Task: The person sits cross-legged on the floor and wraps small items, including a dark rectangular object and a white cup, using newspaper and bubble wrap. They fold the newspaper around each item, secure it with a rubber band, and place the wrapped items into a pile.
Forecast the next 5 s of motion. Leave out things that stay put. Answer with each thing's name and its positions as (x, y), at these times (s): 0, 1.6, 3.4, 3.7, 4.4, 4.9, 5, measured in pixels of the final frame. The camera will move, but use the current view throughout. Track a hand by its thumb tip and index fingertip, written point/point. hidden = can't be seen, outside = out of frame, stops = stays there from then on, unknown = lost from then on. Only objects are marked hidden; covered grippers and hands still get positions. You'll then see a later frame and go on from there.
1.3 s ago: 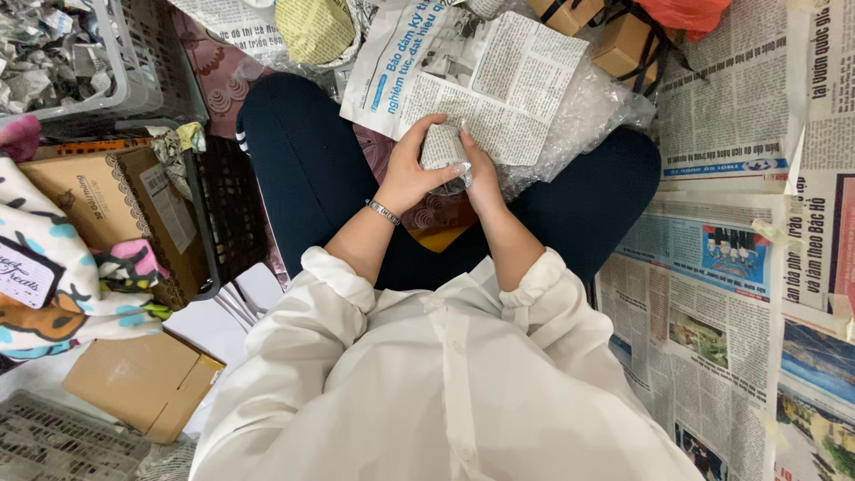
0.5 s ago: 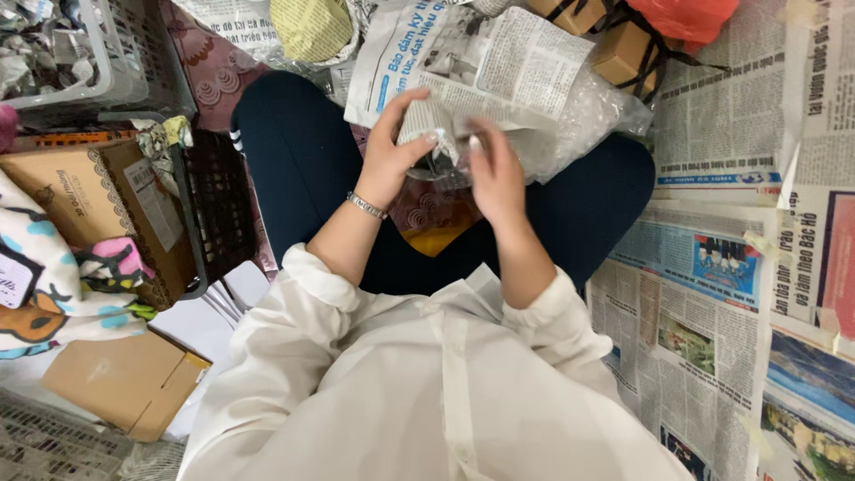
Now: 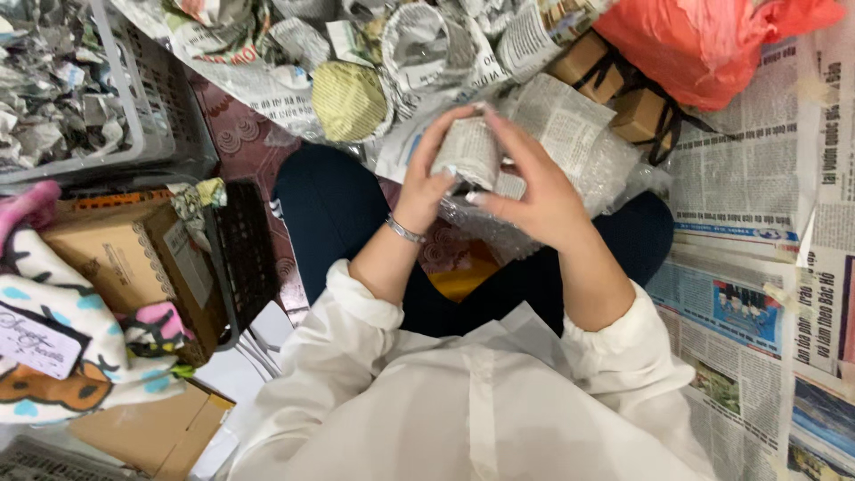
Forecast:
glossy black coffin-shaped dish: hidden hidden (487, 44) (469, 179) (520, 186) (513, 179) (510, 178)
newspaper sheet with blue headline: (534, 134) (534, 134) (436, 131) (491, 124) (506, 140) (501, 142) (497, 145)
left hand: (449, 172)/(465, 111) (484, 170)/(484, 135) (488, 227)/(505, 166) (508, 217)/(522, 194) (462, 205)/(467, 165) (448, 146)/(415, 113) (445, 145)/(411, 112)

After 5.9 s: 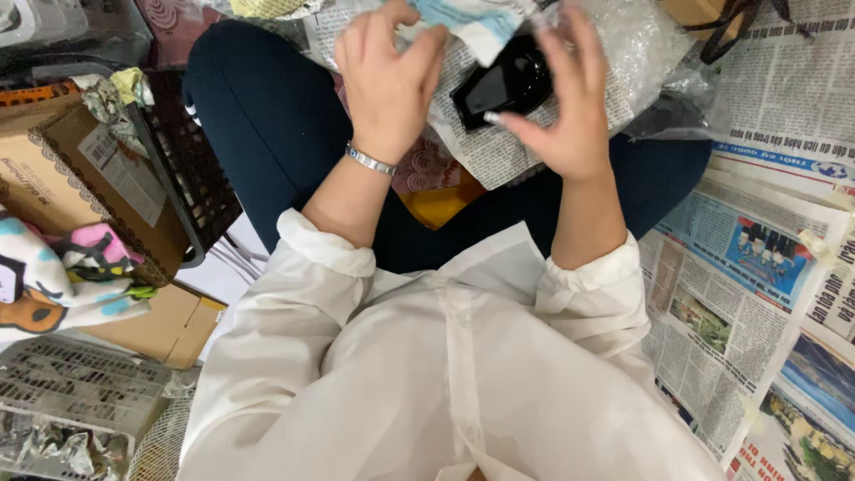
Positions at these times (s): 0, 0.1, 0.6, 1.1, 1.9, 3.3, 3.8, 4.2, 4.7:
newspaper sheet with blue headline: (468, 60) (480, 54) (539, 89) (546, 99) (544, 106) (543, 99) (536, 100) (536, 99) (528, 88)
left hand: (441, 45)/(442, 26) (459, 68)/(466, 58) (507, 153)/(511, 124) (504, 142)/(527, 96) (493, 137)/(516, 95) (498, 157)/(519, 63) (491, 156)/(525, 90) (495, 158)/(520, 75) (491, 152)/(502, 59)
right hand: (498, 118)/(541, 27) (515, 101)/(563, 28) (566, 96)/(565, 81) (633, 81)/(653, 34) (581, 87)/(612, 46) (629, 66)/(659, 22) (577, 64)/(595, 68) (583, 61)/(604, 44) (537, 76)/(558, 43)

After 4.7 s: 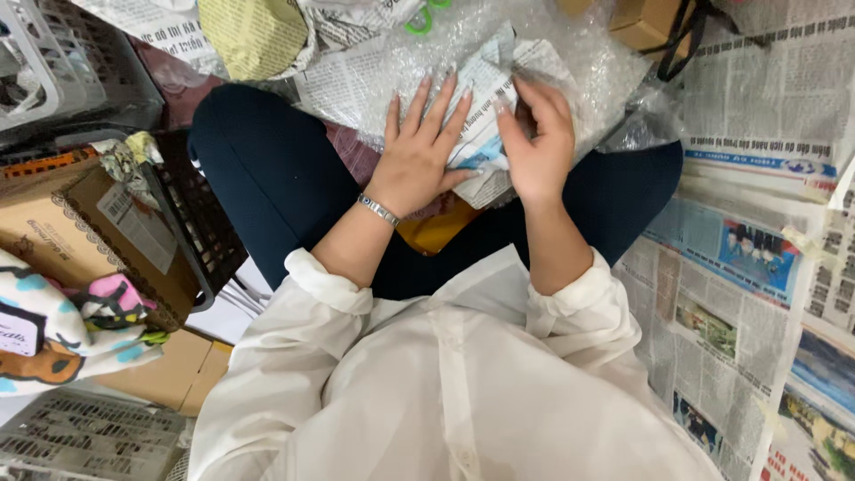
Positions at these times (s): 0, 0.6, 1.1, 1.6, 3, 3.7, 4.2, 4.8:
newspaper sheet with blue headline: (494, 118) (490, 119) (491, 123) (491, 121) (480, 130) (478, 130) (474, 118) (478, 118)
left hand: (470, 177)/(468, 95) (471, 181)/(463, 94) (480, 176)/(486, 107) (478, 163)/(488, 109) (456, 138)/(479, 100) (457, 172)/(487, 132) (469, 152)/(477, 133) (476, 131)/(474, 100)
right hand: (501, 106)/(515, 78) (510, 110)/(503, 95) (508, 105)/(507, 94) (533, 122)/(553, 117) (507, 160)/(490, 129) (492, 156)/(496, 136) (499, 181)/(493, 133) (483, 161)/(485, 134)

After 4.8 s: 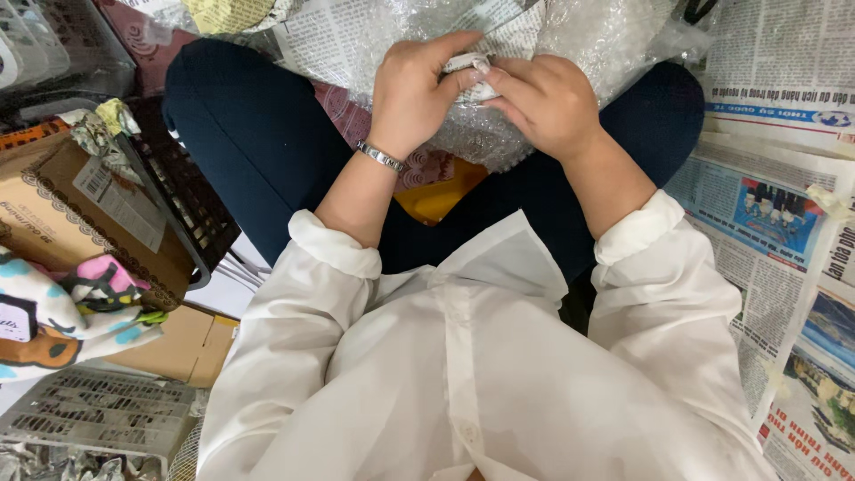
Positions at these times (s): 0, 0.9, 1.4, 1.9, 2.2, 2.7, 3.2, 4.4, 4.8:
newspaper sheet with blue headline: (481, 56) (474, 41) (488, 40) (483, 41) (477, 49) (425, 119) (441, 107) (471, 149) (453, 156)
left hand: (479, 72)/(476, 34) (430, 100)/(422, 2) (464, 93)/(475, 83) (480, 123)/(447, 15) (447, 62)/outside (304, 115)/(356, 66) (370, 108)/(400, 87) (432, 149)/(452, 139) (428, 145)/(441, 135)
right hand: (487, 107)/(489, 74) (515, 69)/(512, 55) (503, 85)/(496, 69) (499, 87)/(488, 72) (478, 100)/(475, 88) (447, 159)/(434, 149) (457, 159)/(445, 149) (545, 152)/(538, 68) (493, 125)/(463, 105)

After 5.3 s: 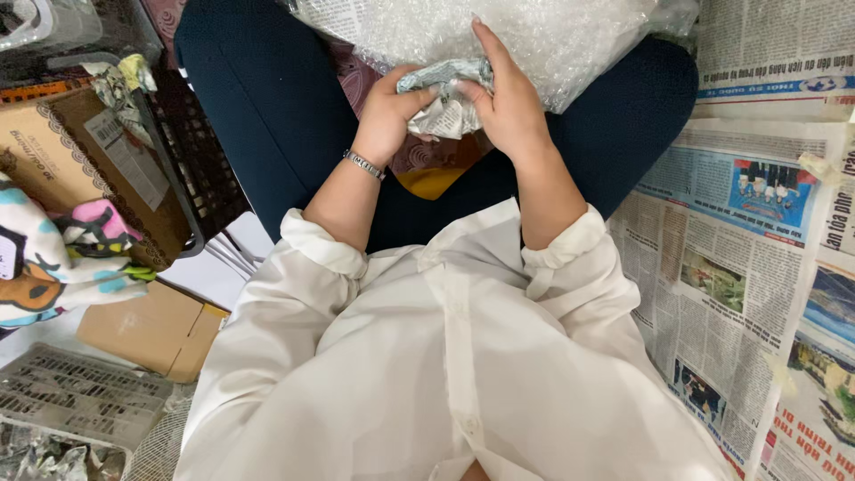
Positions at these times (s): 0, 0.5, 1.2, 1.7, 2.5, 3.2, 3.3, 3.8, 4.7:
newspaper sheet with blue headline: (448, 98) (455, 108) (442, 91) (450, 77) (448, 76) (455, 115) (454, 110) (453, 104) (451, 100)
left hand: (430, 91)/(434, 76) (457, 153)/(449, 72) (428, 79)/(436, 75) (417, 63)/(440, 62) (433, 76)/(425, 58) (441, 104)/(453, 98) (440, 100)/(450, 90) (442, 93)/(444, 76) (443, 89)/(440, 78)
right hand: (458, 85)/(476, 22) (478, 76)/(482, 26) (440, 173)/(453, 60) (452, 94)/(456, 90) (465, 84)/(492, 79) (493, 78)/(462, 79) (490, 72)/(453, 64) (466, 101)/(459, 42) (454, 119)/(457, 49)

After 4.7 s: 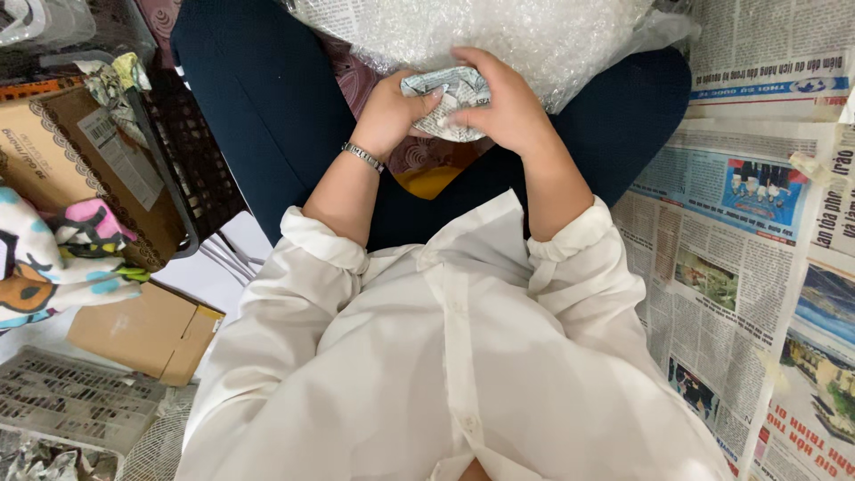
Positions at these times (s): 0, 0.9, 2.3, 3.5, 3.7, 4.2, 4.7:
newspaper sheet with blue headline: (448, 103) (446, 103) (442, 119) (416, 20) outside outside outside
left hand: (439, 92)/(436, 80) (431, 81)/(432, 82) (441, 107)/(457, 124) outside outside outside outside
right hand: (451, 121)/(454, 52) (464, 76)/(457, 59) (459, 120)/(480, 125) (432, 43)/outside (397, 16)/outside outside outside

